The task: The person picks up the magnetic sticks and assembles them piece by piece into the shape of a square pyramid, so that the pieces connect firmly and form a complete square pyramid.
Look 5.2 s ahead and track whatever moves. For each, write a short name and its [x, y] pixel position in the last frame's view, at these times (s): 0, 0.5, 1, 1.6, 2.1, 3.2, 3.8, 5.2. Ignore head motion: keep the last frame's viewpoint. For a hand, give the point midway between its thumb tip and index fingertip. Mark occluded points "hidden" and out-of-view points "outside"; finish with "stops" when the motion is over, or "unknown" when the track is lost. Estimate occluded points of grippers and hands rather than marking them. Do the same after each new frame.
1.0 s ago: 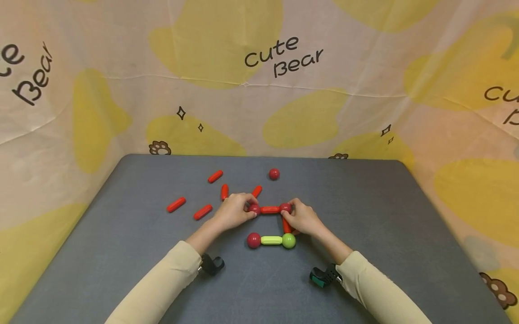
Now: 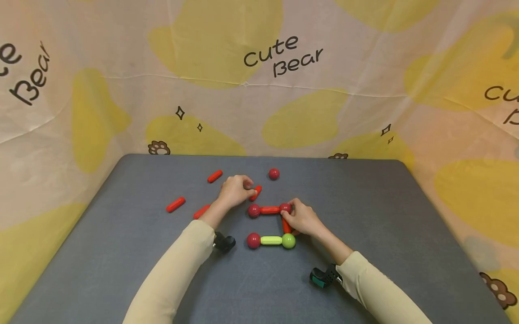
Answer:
red magnetic stick: [256, 193] [256, 190] [255, 189] [245, 194] [245, 214] [251, 219] [253, 220] [253, 214]
left hand: [251, 189] [254, 190] [252, 188] [243, 194] [242, 210] [248, 217] [250, 217] [243, 213]

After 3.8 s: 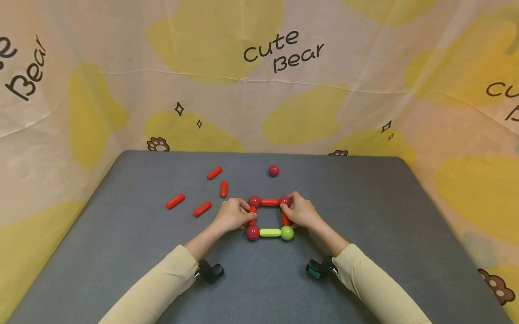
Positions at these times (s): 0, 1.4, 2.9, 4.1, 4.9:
red magnetic stick: [202, 209] [202, 209] [204, 207] [230, 201] [251, 215]
left hand: [250, 214] [243, 211] [201, 207] [230, 204] [250, 219]

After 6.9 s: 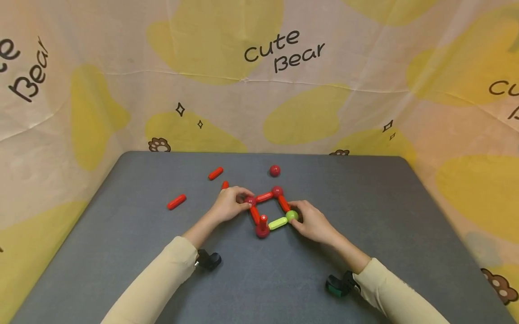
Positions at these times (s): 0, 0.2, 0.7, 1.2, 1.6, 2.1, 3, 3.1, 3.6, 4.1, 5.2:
red magnetic ball: [251, 201] [249, 204] [247, 212] [247, 215] stops
red magnetic stick: [255, 214] [257, 217] [259, 222] stops
red magnetic stick: [264, 221] [268, 222] [273, 226] stops
red magnetic stick: [225, 186] [225, 186] [225, 186] [225, 186] [225, 186] [226, 189] [226, 186] [226, 186] [232, 188] [238, 195] [247, 206]
left hand: [249, 201] [248, 205] [246, 212] [245, 214] [231, 191] [222, 181] [224, 186] [224, 186] [231, 189] [237, 197] [246, 207]

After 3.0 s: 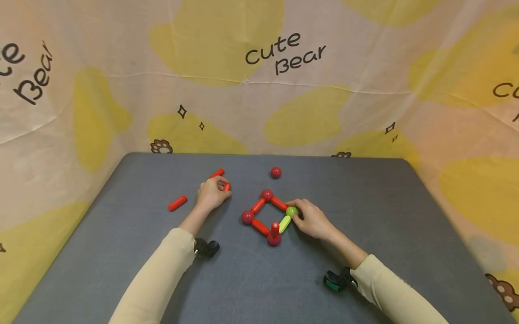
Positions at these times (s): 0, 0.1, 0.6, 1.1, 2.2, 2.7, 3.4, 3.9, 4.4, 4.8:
red magnetic ball: [248, 218] [248, 218] [248, 218] [248, 218] [248, 218] [248, 220] [248, 223] [254, 231] [268, 240] [269, 241]
red magnetic stick: [260, 228] [260, 228] [260, 228] [260, 228] [260, 228] [261, 227] [262, 229] [272, 229] [281, 227] [282, 227]
red magnetic stick: [275, 229] [275, 229] [275, 229] [275, 229] [275, 229] [275, 230] [279, 229] [289, 220] [294, 211] [294, 209]
red magnetic stick: [227, 188] [227, 188] [233, 190] [239, 196] [248, 207] [248, 208] [247, 213] [253, 221] [268, 230] [269, 231]
left hand: [225, 188] [225, 187] [231, 191] [238, 199] [247, 209] [242, 214] [244, 222] [249, 229] [258, 239] [254, 235]
right hand: [287, 211] [287, 211] [287, 211] [287, 211] [288, 210] [290, 227] [283, 228] [283, 220] [288, 217] [288, 216]

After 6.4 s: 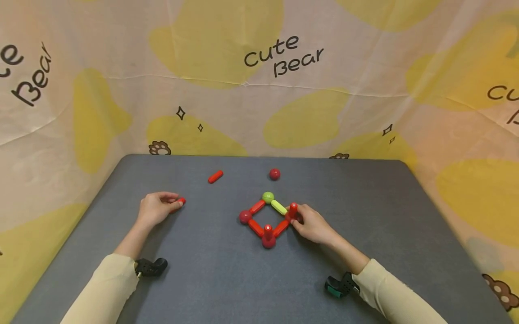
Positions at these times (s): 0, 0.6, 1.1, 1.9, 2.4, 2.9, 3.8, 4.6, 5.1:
red magnetic ball: [268, 242] [268, 242] [268, 242] [268, 242] [268, 242] [268, 242] [278, 236] [286, 232] [286, 232]
red magnetic stick: [281, 229] [281, 229] [281, 229] [281, 229] [281, 229] [281, 229] [281, 217] stops
red magnetic stick: [293, 210] [293, 210] [293, 210] [293, 210] [293, 210] [293, 210] [286, 198] [278, 193] [278, 193]
red magnetic stick: [268, 232] [268, 232] [268, 232] [268, 232] [268, 232] [268, 232] [278, 227] [287, 223] [287, 223]
red magnetic stick: [178, 203] [180, 200] [202, 197] [235, 201] [244, 206] [244, 208] [244, 218] [252, 230] [252, 230]
left hand: [175, 201] [178, 201] [202, 199] [234, 204] [243, 209] [244, 211] [243, 227] [242, 225] [240, 200]
right hand: [286, 216] [286, 217] [286, 217] [286, 217] [286, 217] [286, 217] [283, 205] [283, 203] [287, 221]

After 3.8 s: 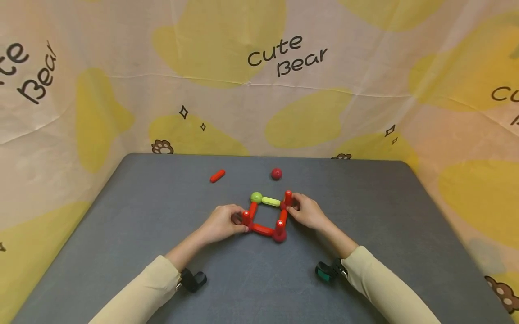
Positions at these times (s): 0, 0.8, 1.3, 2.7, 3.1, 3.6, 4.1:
red magnetic ball: [280, 236] [288, 232] [288, 232] [291, 221] stops
red magnetic stick: [288, 198] [280, 193] [280, 193] [271, 191] stops
red magnetic stick: [280, 227] [290, 223] [290, 223] [293, 215] stops
red magnetic stick: [247, 218] [255, 229] [255, 229] [268, 234] stops
left hand: [245, 226] [245, 224] [243, 199] [243, 215] [232, 192] [216, 172] [215, 172]
right hand: [285, 205] [285, 203] [289, 221] [286, 218] stops

